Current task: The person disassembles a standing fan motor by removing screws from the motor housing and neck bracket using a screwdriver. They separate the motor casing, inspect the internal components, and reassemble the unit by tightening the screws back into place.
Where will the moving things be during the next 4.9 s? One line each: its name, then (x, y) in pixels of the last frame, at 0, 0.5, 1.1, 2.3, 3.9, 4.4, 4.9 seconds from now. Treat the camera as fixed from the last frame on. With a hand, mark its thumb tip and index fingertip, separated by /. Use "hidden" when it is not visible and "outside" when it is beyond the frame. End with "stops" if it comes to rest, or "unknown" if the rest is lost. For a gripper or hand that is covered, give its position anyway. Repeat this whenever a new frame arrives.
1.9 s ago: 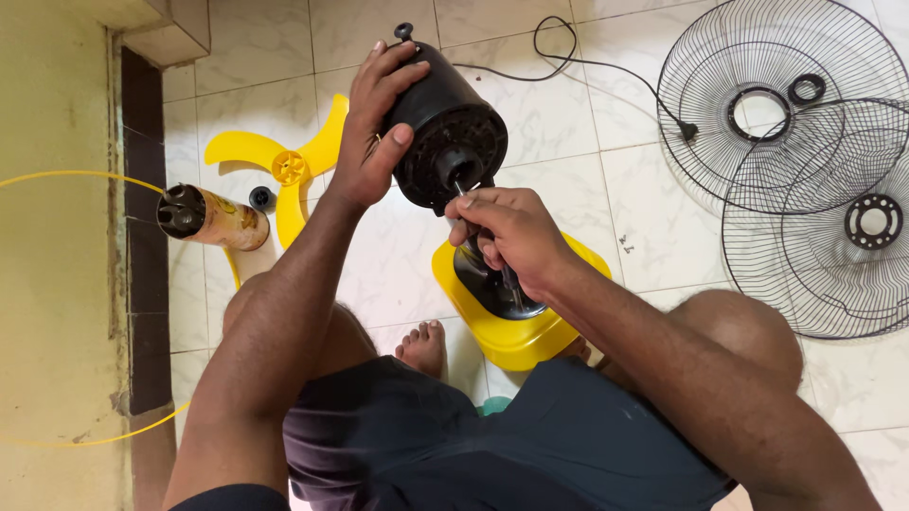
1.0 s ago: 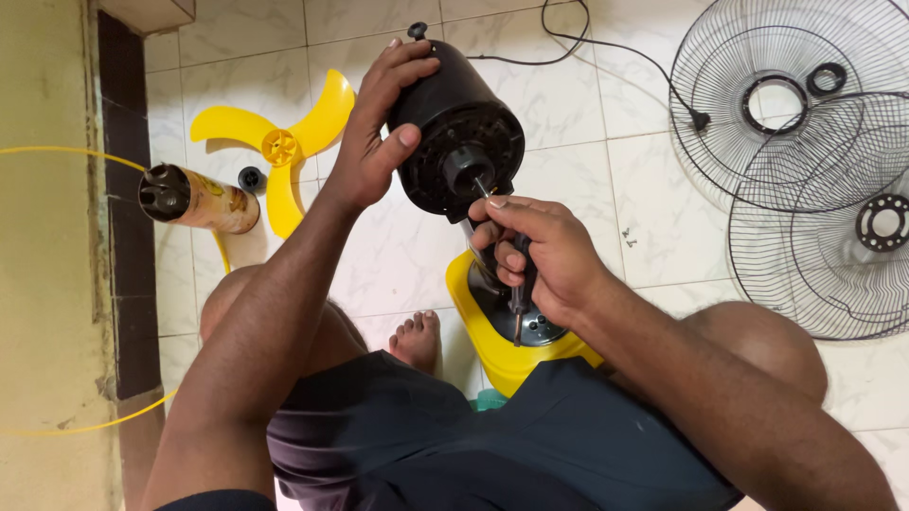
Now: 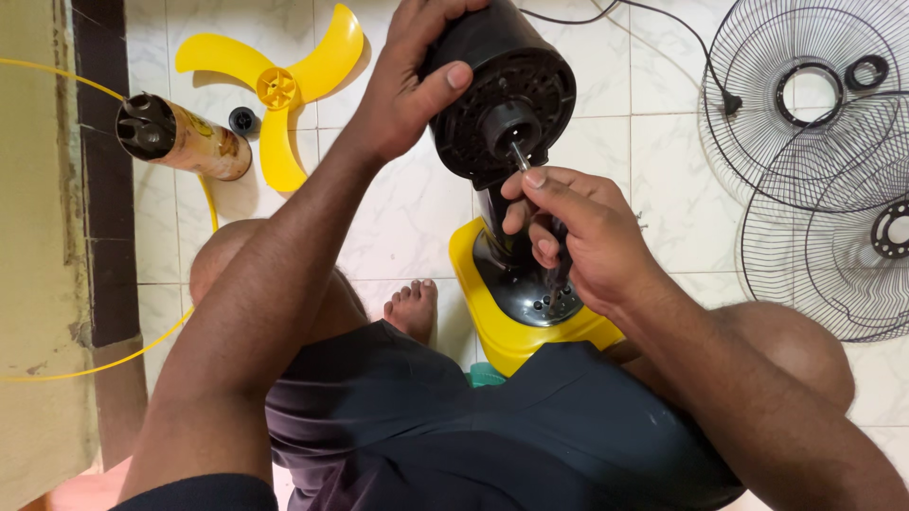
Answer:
black fan body with yellow base: (501, 102) (498, 108) (499, 106) hidden hidden hidden (482, 111)
black-handled screwdriver: (557, 267) (556, 264) (557, 263) (556, 268) (547, 264) (540, 261) (677, 130)
left hand: (466, 80)/(474, 15) (450, 75)/(466, 13) (454, 64)/(459, 47) unknown
right hand: (535, 175)/(509, 194) (533, 177)/(506, 192) (530, 177)/(504, 195) (532, 169)/(501, 188) (526, 173)/(499, 194) (527, 167)/(489, 190) (688, 134)/(719, 76)

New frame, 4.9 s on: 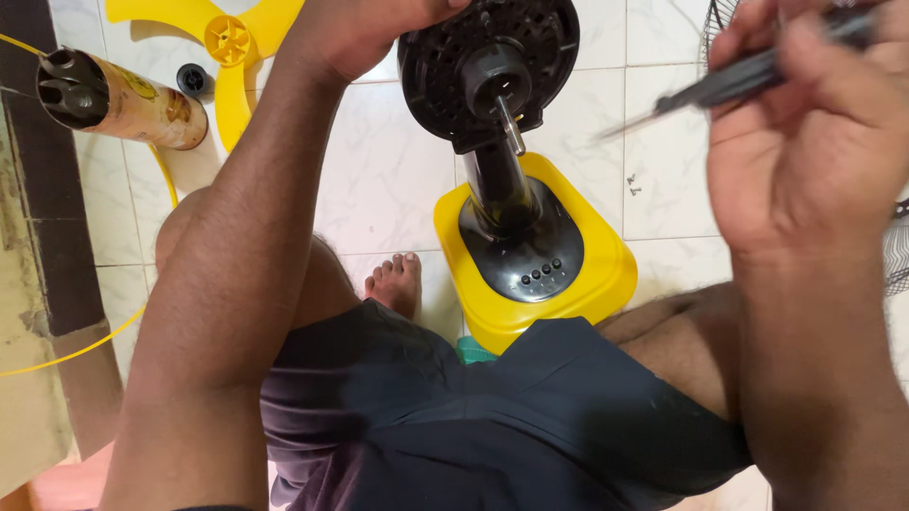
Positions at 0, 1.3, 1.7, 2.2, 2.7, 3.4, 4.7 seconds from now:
black fan body with yellow base: (489, 60) (503, 55) (498, 47) (503, 44) (500, 48) (580, 57) (591, 69)
black-handled screwdriver: (746, 77) (596, 88) outside (748, 94) (616, 130) hidden hidden
left hand: outside/(448, 1) (479, 1)/outside outside (468, 15)/outside (470, 21)/outside (641, 32)/outside (640, 45)/outside
right hand: (760, 82)/(809, 5) (586, 116)/(625, 128) (812, 59)/(857, 53) (780, 104)/(787, 91) (614, 136)/(623, 130) (600, 56)/(622, 42) (589, 128)/outside

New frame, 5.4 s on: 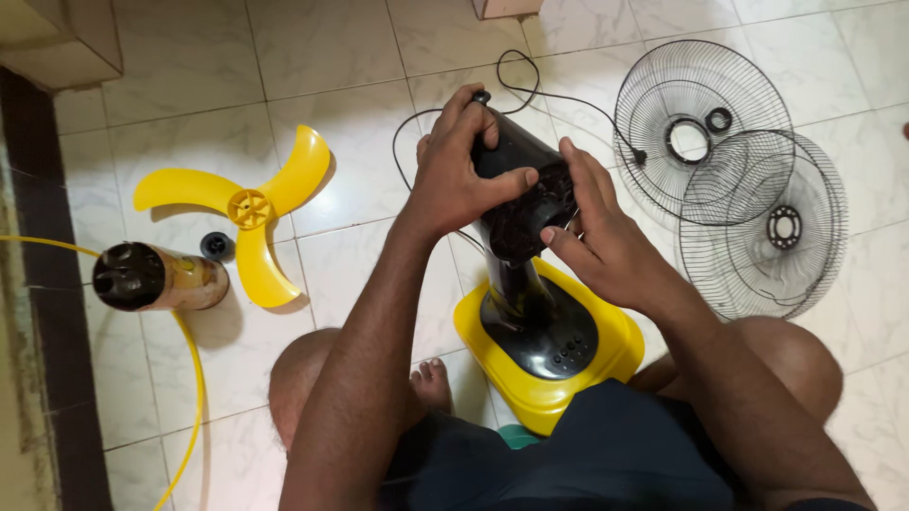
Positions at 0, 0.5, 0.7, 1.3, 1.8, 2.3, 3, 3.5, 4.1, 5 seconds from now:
black fan body with yellow base: (525, 196) (532, 187) (534, 184) (554, 155) (564, 143) (551, 153) (544, 182) (540, 191) stops
orange and green tester screwdriver: hidden hidden hidden hidden hidden hidden (120, 209) (570, 232) (568, 227) (566, 209)
left hand: (529, 181)/(488, 143) (532, 176)/(502, 104) (540, 164)/(500, 83) (165, 255)/(147, 249) (185, 267)/(180, 269) (206, 256)/(187, 252) (94, 201)/(94, 202) (569, 167)/(554, 179) (579, 177)/(564, 185) (562, 161)/(525, 82)
right hand: (550, 236)/(568, 142) (566, 225)/(574, 137) (572, 223)/(585, 137) (605, 192)/(600, 168) (631, 197)/(613, 192) (607, 196)/(613, 122) (583, 216)/(597, 137) (572, 207)/(588, 145) (585, 202)/(570, 190) (576, 200)/(573, 196)

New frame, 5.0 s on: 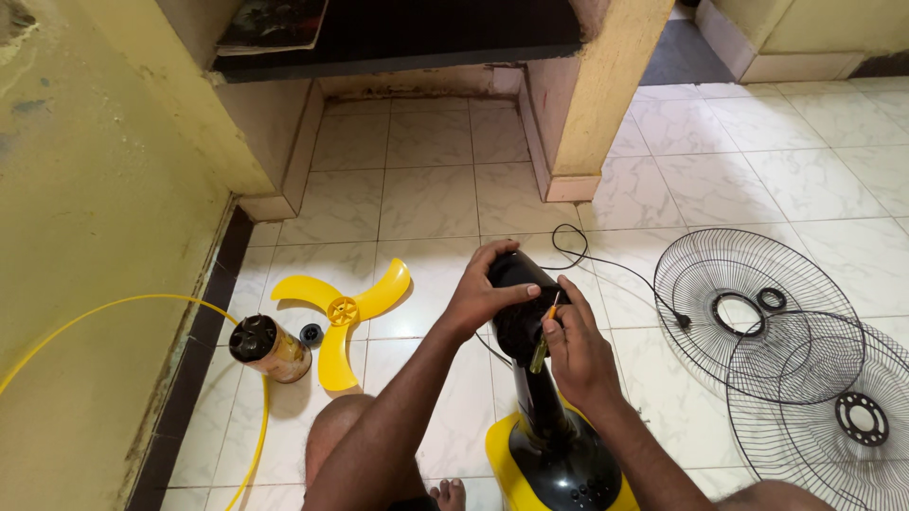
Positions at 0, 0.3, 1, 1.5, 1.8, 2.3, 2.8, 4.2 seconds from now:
orange and green tester screwdriver: (545, 331) (545, 329) (546, 330) (642, 325) (604, 321) (575, 328) (557, 338) (565, 341)
right hand: (549, 322)/(554, 323) (550, 321)/(554, 322) (550, 320)/(557, 322) (655, 304)/(637, 307) (596, 320)/(582, 326) (551, 340)/(552, 345) (554, 339)/(539, 362) (556, 352)/(545, 359)

